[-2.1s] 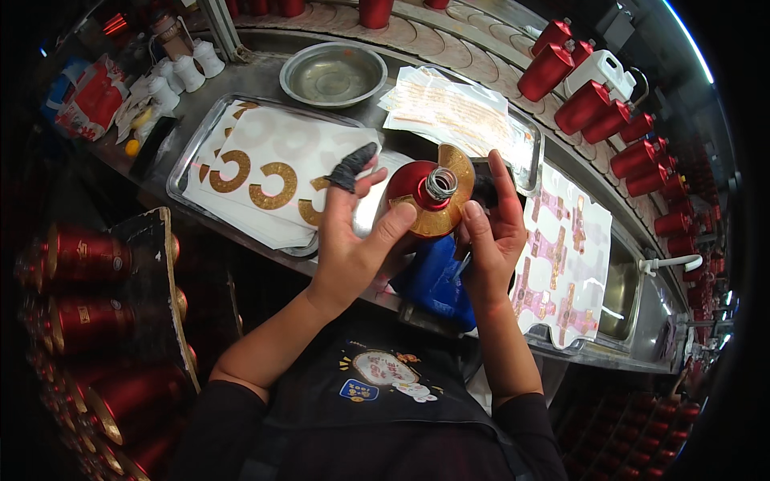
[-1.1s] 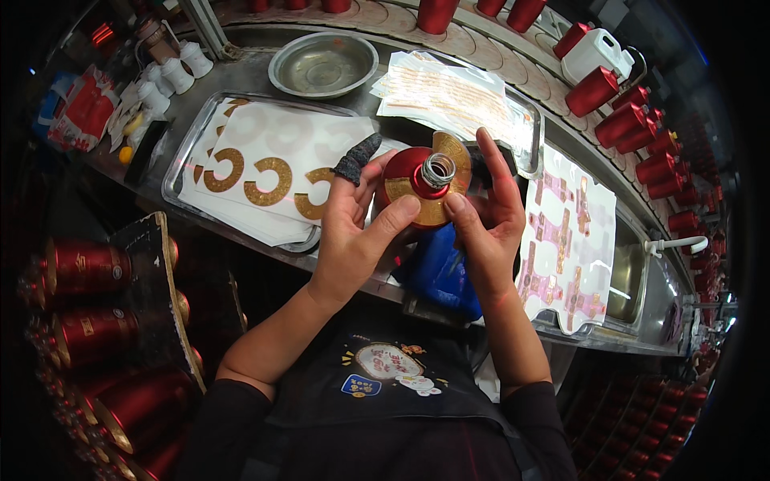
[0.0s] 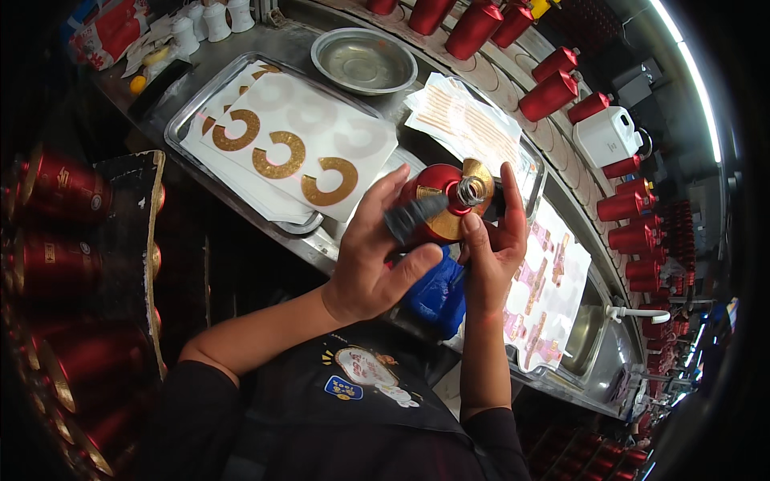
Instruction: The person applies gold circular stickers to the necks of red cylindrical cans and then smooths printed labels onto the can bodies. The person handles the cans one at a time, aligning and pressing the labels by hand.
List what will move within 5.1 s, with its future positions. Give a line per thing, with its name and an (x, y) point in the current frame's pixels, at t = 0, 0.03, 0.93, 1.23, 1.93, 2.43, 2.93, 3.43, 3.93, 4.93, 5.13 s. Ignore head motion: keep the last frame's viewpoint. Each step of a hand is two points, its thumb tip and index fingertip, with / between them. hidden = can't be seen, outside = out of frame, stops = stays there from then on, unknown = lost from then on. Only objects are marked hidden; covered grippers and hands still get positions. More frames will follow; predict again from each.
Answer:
gold ring sticker: (450, 220) (454, 217) (439, 204) (432, 212) (434, 209) (426, 215) (433, 218) (434, 225) (428, 221) (434, 224) (434, 223)
left hand: (436, 226)/(422, 174) (440, 239)/(428, 188) (449, 257)/(444, 231) (440, 246)/(423, 182) (429, 241)/(433, 164) (423, 254)/(421, 167) (422, 196)/(433, 150) (438, 210)/(442, 168) (434, 249)/(429, 173) (432, 215)/(440, 172) (440, 224)/(444, 178)
right hand: (467, 211)/(506, 167) (468, 211)/(506, 166) (480, 198)/(493, 158) (464, 197)/(488, 151) (468, 206)/(494, 157) (454, 227)/(494, 186) (452, 223)/(503, 177) (456, 217)/(500, 168) (461, 214)/(496, 164) (474, 218)/(488, 185) (463, 223)/(465, 198)

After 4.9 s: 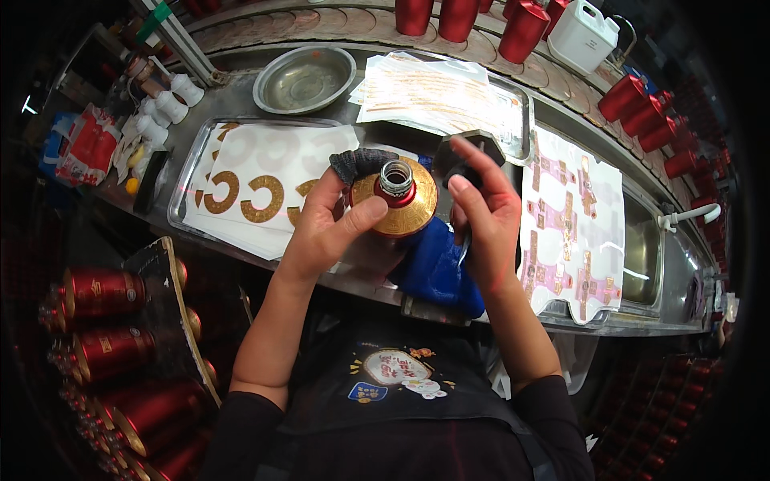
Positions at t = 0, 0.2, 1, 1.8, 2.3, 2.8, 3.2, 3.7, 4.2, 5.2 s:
red cylindrical bottle: (393, 204) (393, 202) (391, 200) (393, 202) (394, 199) (401, 201) (360, 169) (371, 175) (375, 179) (377, 172)
gold ring sticker: (396, 212) (397, 209) (393, 206) (393, 211) (393, 210) (396, 208) (375, 166) (385, 167) (389, 166) (393, 161)
dark blue scraper: hidden (448, 190) (444, 187) (460, 188) (469, 187) (415, 220) hidden hidden hidden hidden
left hand: (384, 204)/(385, 157) (396, 210)/(390, 162) (402, 212)/(390, 165) (400, 231)/(388, 164) (405, 237)/(391, 167) (410, 244)/(383, 177) (351, 188)/(355, 166) (383, 219)/(359, 161) (393, 228)/(361, 162) (394, 218)/(364, 160)
right hand: (441, 187)/(449, 146) (429, 197)/(427, 169) (414, 197)/(420, 173) (447, 189)/(460, 166) (465, 177)/(480, 159) (424, 255)/(414, 239) (388, 255)/(412, 259) (406, 250)/(414, 244) (401, 247)/(418, 244) (388, 244)/(405, 240)

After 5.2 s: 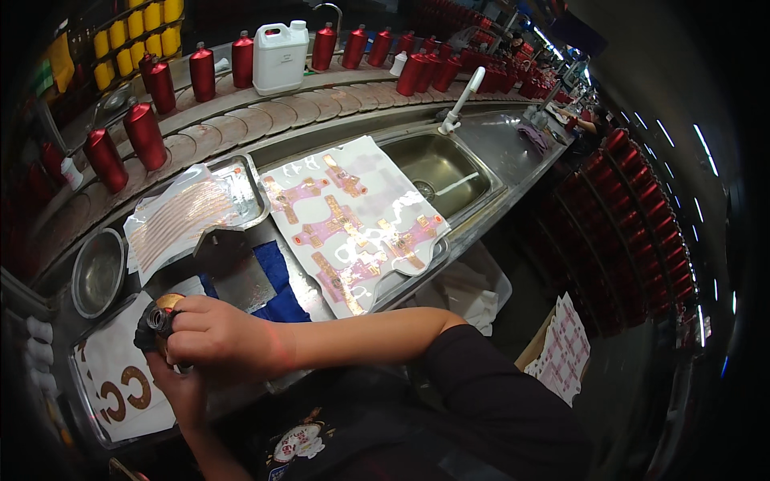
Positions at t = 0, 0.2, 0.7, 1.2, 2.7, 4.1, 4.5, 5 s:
red cylindrical bottle: (167, 320) (165, 322) (169, 314) (187, 315) (189, 323) (196, 321) (199, 319) (197, 333)
gold ring sticker: (171, 304) (167, 306) (171, 300) (192, 320) (193, 328) (194, 322) (203, 321) (198, 335)
dark blue scraper: hidden hidden hidden (186, 353) (153, 275) (194, 338) (195, 361) (200, 341)
left hand: (200, 343)/(157, 318) (199, 342)/(149, 314) (197, 337)/(161, 316) (222, 318)/(162, 319) (214, 363)/(170, 292) (235, 338)/(175, 325) (235, 334)/(177, 326) (234, 345)/(170, 324)
right hand: (188, 366)/(188, 358) (190, 362)/(189, 355) (189, 359)/(182, 352) (209, 362)/(188, 365) (147, 289)/(144, 271) (217, 340)/(201, 345) (214, 356)/(190, 357) (224, 341)/(214, 345)

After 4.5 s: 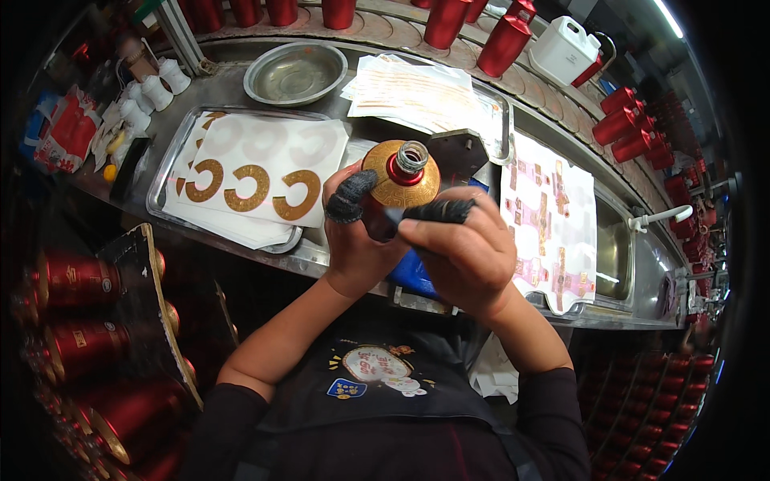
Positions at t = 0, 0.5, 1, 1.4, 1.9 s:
red cylindrical bottle: (396, 183) (390, 193) (386, 192) (380, 191) (377, 193)
gold ring sticker: (397, 188) (388, 195) (386, 202) (377, 203) (377, 205)
dark blue scraper: (401, 218) (414, 205) (427, 211) (421, 198) (447, 176)
left hand: (413, 223)/(370, 170) (408, 231)/(375, 163) (392, 244)/(378, 163) (385, 244)/(376, 160) (375, 244)/(370, 156)
right hand: (418, 229)/(410, 212) (433, 225)/(434, 222) (442, 234)/(447, 229) (444, 217)/(448, 212) (436, 180)/(442, 157)

